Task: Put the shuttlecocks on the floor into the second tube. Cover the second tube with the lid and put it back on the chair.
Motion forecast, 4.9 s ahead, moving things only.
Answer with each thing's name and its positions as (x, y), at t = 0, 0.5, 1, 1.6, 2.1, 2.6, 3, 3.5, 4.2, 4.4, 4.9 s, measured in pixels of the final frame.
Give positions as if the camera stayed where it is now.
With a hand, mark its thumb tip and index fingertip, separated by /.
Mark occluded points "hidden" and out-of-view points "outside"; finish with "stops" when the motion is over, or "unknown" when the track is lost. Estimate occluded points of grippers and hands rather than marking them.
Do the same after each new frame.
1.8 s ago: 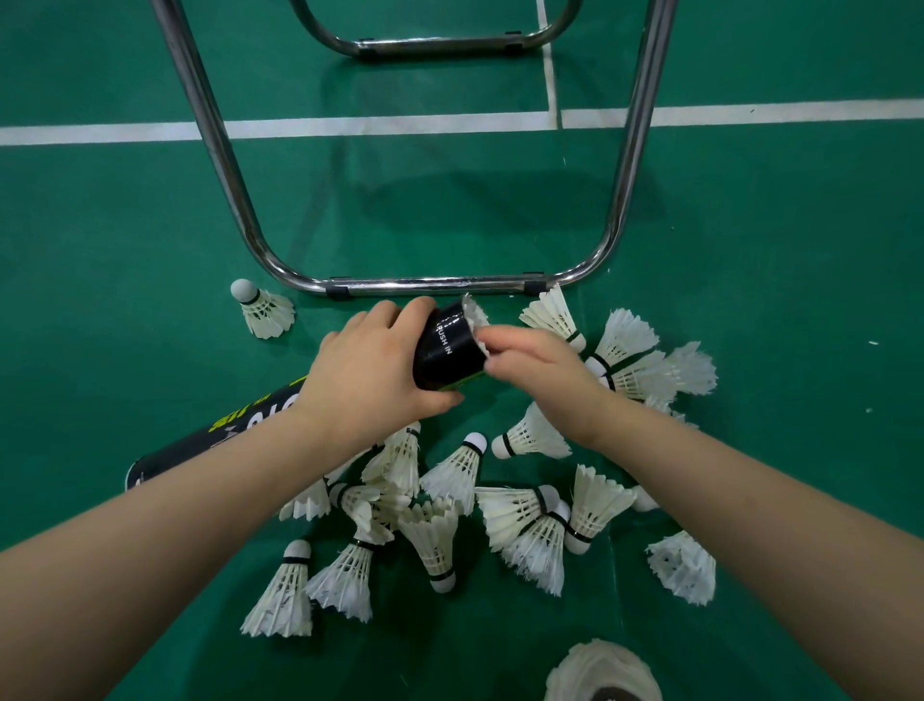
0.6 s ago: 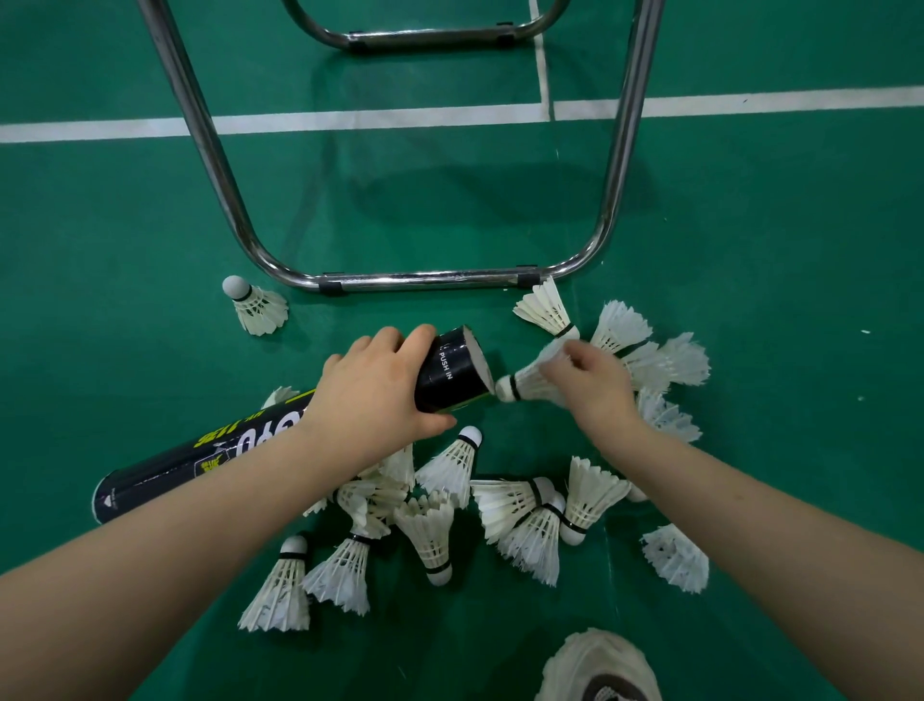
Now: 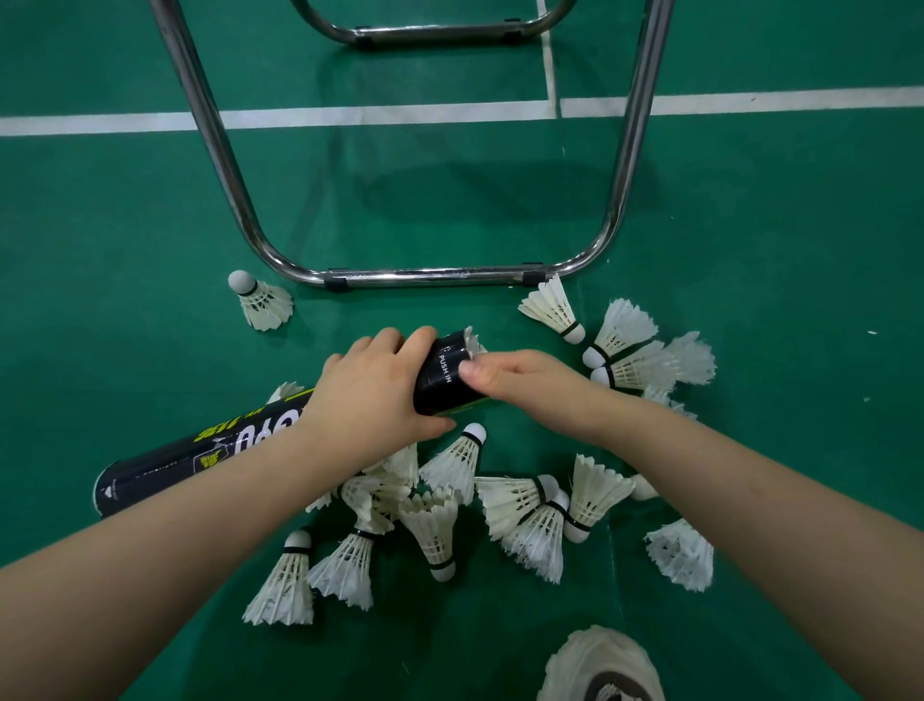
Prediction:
black and green shuttlecock tube with yellow lettering: (286, 425) (275, 426) (380, 305) outside outside outside outside outside hidden hidden hidden
left hand: (459, 414)/(435, 335) (454, 414)/(428, 334) (428, 366)/(385, 263) unknown
right hand: (454, 369)/(440, 391) (415, 402)/(416, 394) (367, 321)/(393, 324) unknown

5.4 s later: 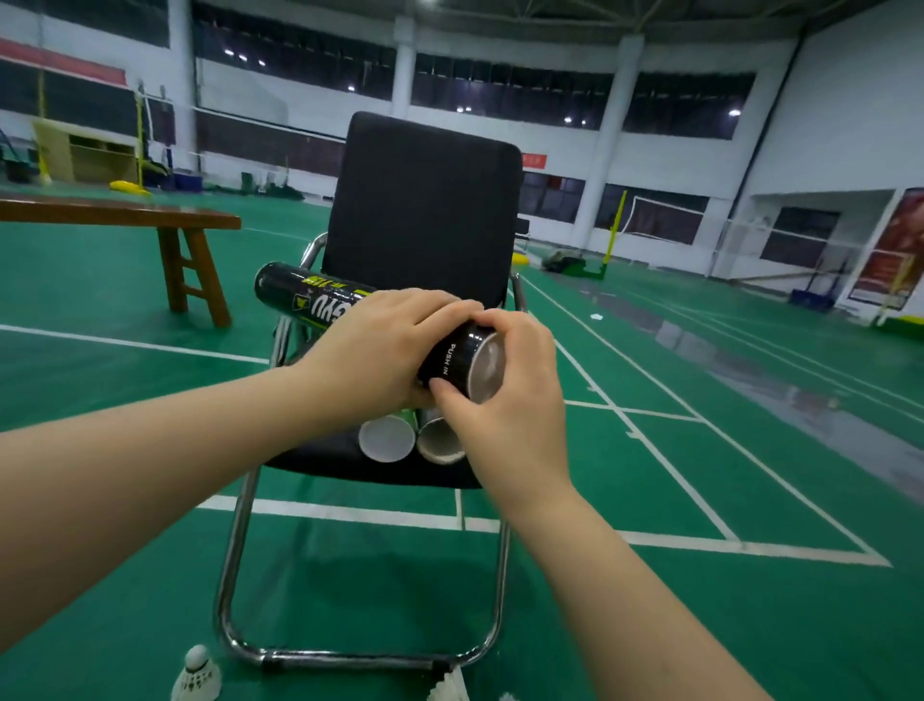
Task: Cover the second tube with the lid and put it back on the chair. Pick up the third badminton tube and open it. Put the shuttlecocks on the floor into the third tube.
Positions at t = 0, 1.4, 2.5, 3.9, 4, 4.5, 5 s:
black and green shuttlecock tube with yellow lettering: (354, 309) (464, 381) (428, 389) hidden hidden hidden hidden
white plastic tube lid: (487, 367) hidden (454, 448) hidden hidden hidden hidden
dark grey tube with green swoosh: (440, 431) (440, 431) (260, 367) outside outside outside (182, 694)
white feather shuttlecock: outside outside outside outside outside (254, 682) (224, 681)
left hand: (442, 391)/(470, 310) (415, 470)/(432, 378) (345, 453)/(369, 363) outside/(176, 691) outside/(177, 693) outside/(201, 666) outside/(210, 637)
right hand: (434, 378)/(466, 321) (437, 472)/(441, 397) (329, 462)/(357, 381) outside outside (261, 672)/(257, 666) (258, 678)/(239, 661)

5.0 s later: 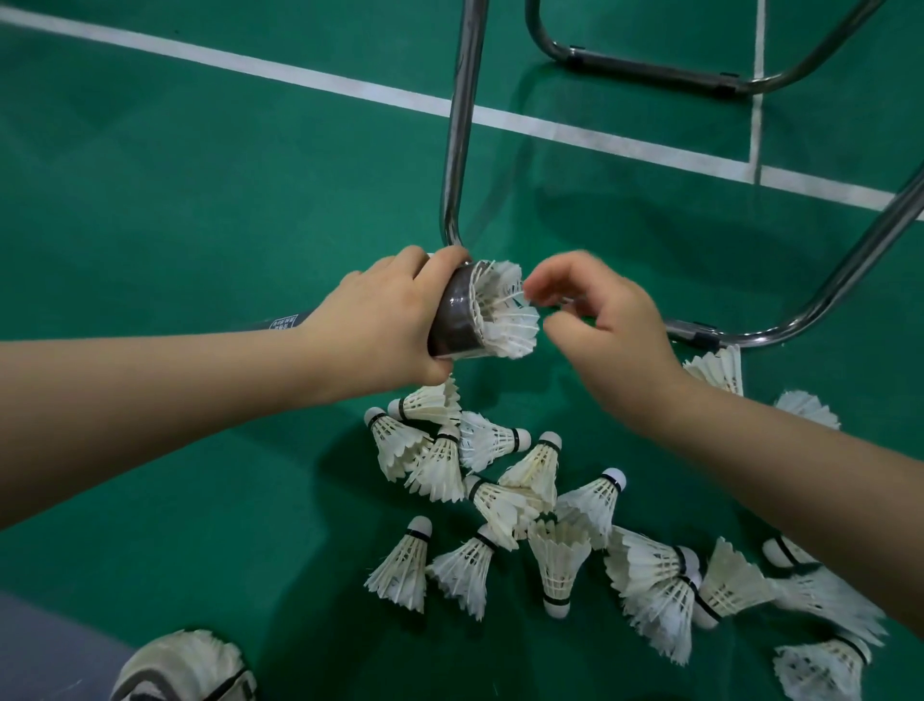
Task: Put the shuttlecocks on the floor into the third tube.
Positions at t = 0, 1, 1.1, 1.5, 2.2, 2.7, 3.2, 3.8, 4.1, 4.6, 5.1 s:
dark grey tube with green swoosh: (450, 309) (438, 332) (434, 332) (433, 331) (456, 334) (506, 351) (529, 457) (584, 439) (602, 441) (508, 444) (525, 441)
white feather shuttlecock: (489, 441) (489, 441) (479, 443) (499, 393) (490, 305) hidden hidden hidden hidden hidden hidden
white feather shuttlecock: (593, 504) (593, 504) (593, 504) (593, 504) (593, 504) (593, 504) (593, 504) (596, 512) (685, 442) (723, 434) hidden
left hand: (452, 359)/(466, 250) (426, 378)/(437, 281) (424, 377)/(436, 280) (421, 377)/(436, 277) (458, 382)/(458, 284) (488, 410)/(506, 310) (509, 494)/(532, 395) (572, 477)/(581, 377) (584, 478)/(593, 379) (647, 485)/(666, 383) (669, 483)/(688, 377)
right hand: (547, 316)/(523, 289) (510, 431)/(452, 401) (501, 429)/(454, 411) (499, 397)/(503, 391) (484, 318)/(483, 352) (472, 380)/(488, 392) (589, 542)/(610, 491) (622, 497)/(628, 503) (717, 423)/(703, 410) (724, 431)/(746, 409) (744, 524)/(676, 456)

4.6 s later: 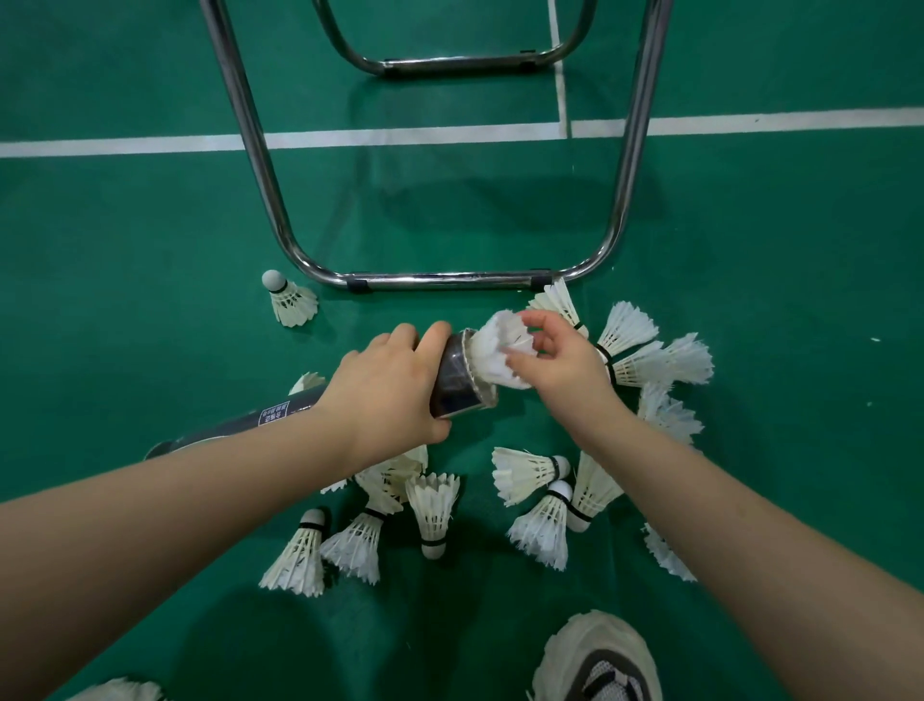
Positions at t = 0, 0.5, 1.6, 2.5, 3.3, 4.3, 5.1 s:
dark grey tube with green swoosh: (303, 408) (316, 401) (387, 362) (388, 362) (410, 371) (422, 360) (409, 370)
white feather shuttlecock: (687, 360) (687, 360) (687, 360) (687, 360) (680, 358) (609, 318) hidden
left hand: (454, 413)/(450, 322) (470, 405)/(464, 311) (529, 370)/(529, 291) (536, 373)/(534, 292) (560, 386)/(559, 303) (569, 377)/(566, 287) (558, 382)/(554, 296)
right hand: (499, 347)/(508, 323) (518, 418)/(462, 379) (633, 310)/(637, 319) (537, 324)/(520, 358) (683, 343)/(709, 340) (603, 330)/(603, 330) (657, 350)/(678, 341)

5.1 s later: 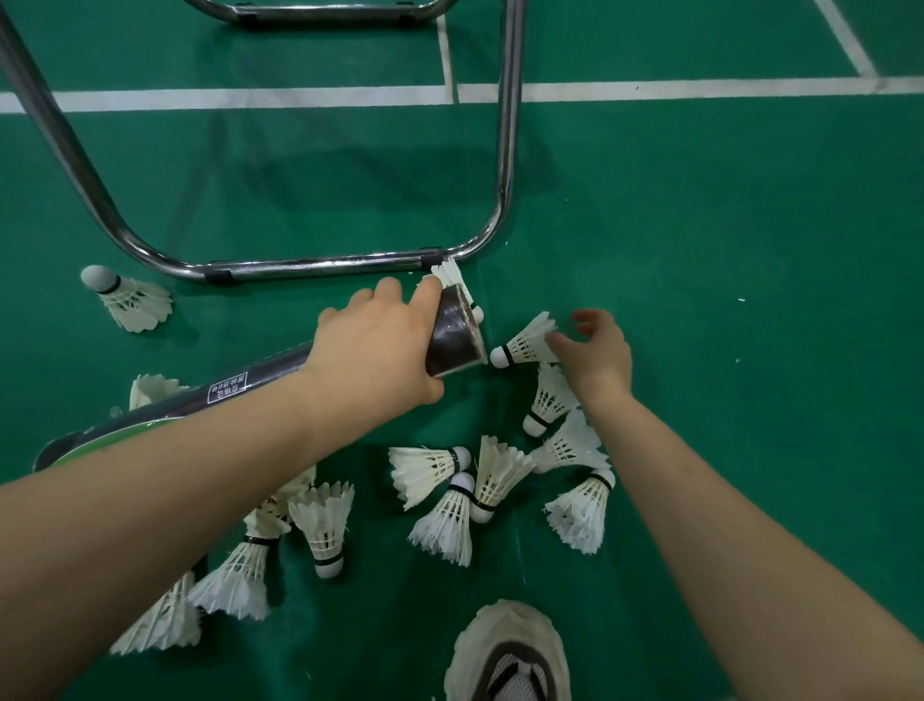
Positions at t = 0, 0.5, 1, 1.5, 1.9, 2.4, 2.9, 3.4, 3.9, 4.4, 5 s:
dark grey tube with green swoosh: (263, 380) (263, 379) (261, 380) (274, 393) (270, 400) (271, 394) (265, 397) (284, 421) (303, 429) (299, 419) (300, 433)
white feather shuttlecock: (527, 344) (543, 304) (469, 314) hidden hidden hidden hidden hidden hidden hidden hidden
white feather shuttlecock: (550, 400) (550, 400) (550, 400) (550, 400) (548, 398) (530, 316) hidden hidden hidden hidden hidden
white feather shuttlecock: (570, 445) (570, 445) (570, 445) (570, 445) (570, 445) (570, 445) (570, 445) (570, 445) (563, 432) (520, 369) hidden
left hand: (441, 375)/(430, 281) (440, 375)/(430, 279) (440, 380)/(430, 283) (454, 396)/(449, 302) (454, 401)/(449, 305) (451, 394)/(445, 300) (447, 393)/(443, 301) (467, 424)/(467, 330) (488, 437)/(488, 346) (478, 422)/(476, 330) (488, 441)/(492, 351)
right hand: (548, 328)/(570, 316) (576, 291)/(567, 296) (446, 349)/(436, 358) (500, 309)/(484, 326) (536, 390)/(556, 376) (541, 317)/(549, 320) (432, 386)/(413, 385) (545, 328)/(538, 334) (568, 407)/(569, 412) (518, 362)/(504, 382) (467, 382)/(451, 401)

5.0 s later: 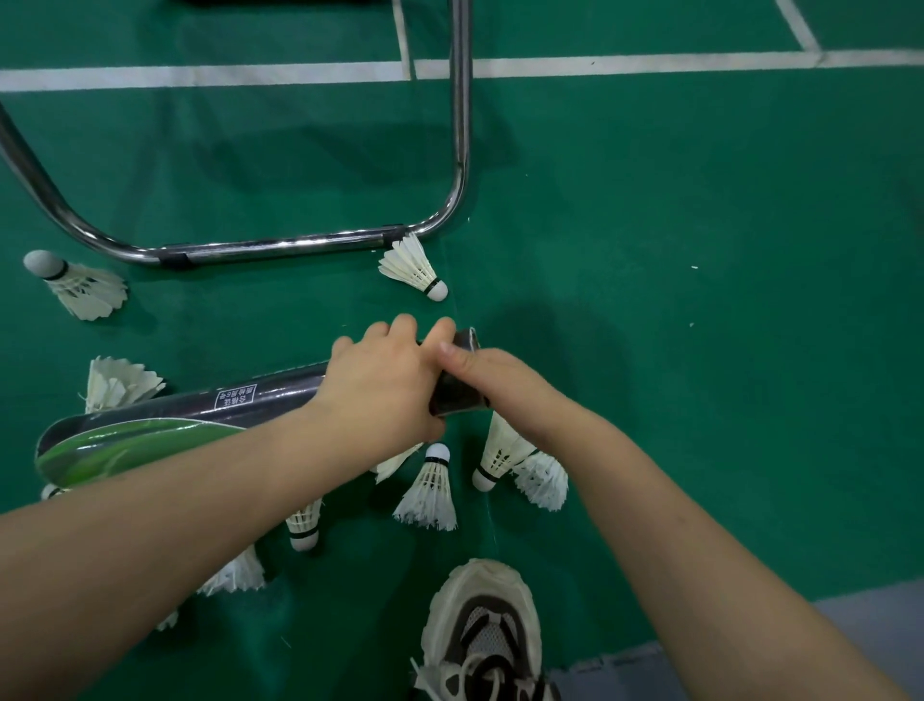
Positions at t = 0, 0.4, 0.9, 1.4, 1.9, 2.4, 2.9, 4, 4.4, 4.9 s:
dark grey tube with green swoosh: (260, 405) (257, 415) (267, 425) (257, 430) (237, 425) (205, 436) (47, 439) (17, 363) outside outside
white feather shuttlecock: (541, 480) (541, 480) (560, 466) (526, 383) hidden hidden hidden hidden hidden hidden
white feather shuttlecock: (429, 491) (429, 491) (429, 491) (429, 491) (429, 491) (429, 491) (417, 497) (163, 323) outside hidden
left hand: (449, 406)/(449, 319) (446, 422)/(448, 330) (455, 433)/(459, 337) (453, 435)/(450, 340) (435, 421)/(432, 324) (397, 432)/(403, 323) (293, 410)/(274, 294) (28, 441)/outside outside outside
right hand: (422, 346)/(411, 369) (530, 413)/(544, 390) (583, 439)/(567, 425) (537, 385)/(528, 361) (450, 393)/(426, 386) (352, 454)/(367, 438) (393, 537)/(400, 467) (106, 300)/(112, 258) outside outside

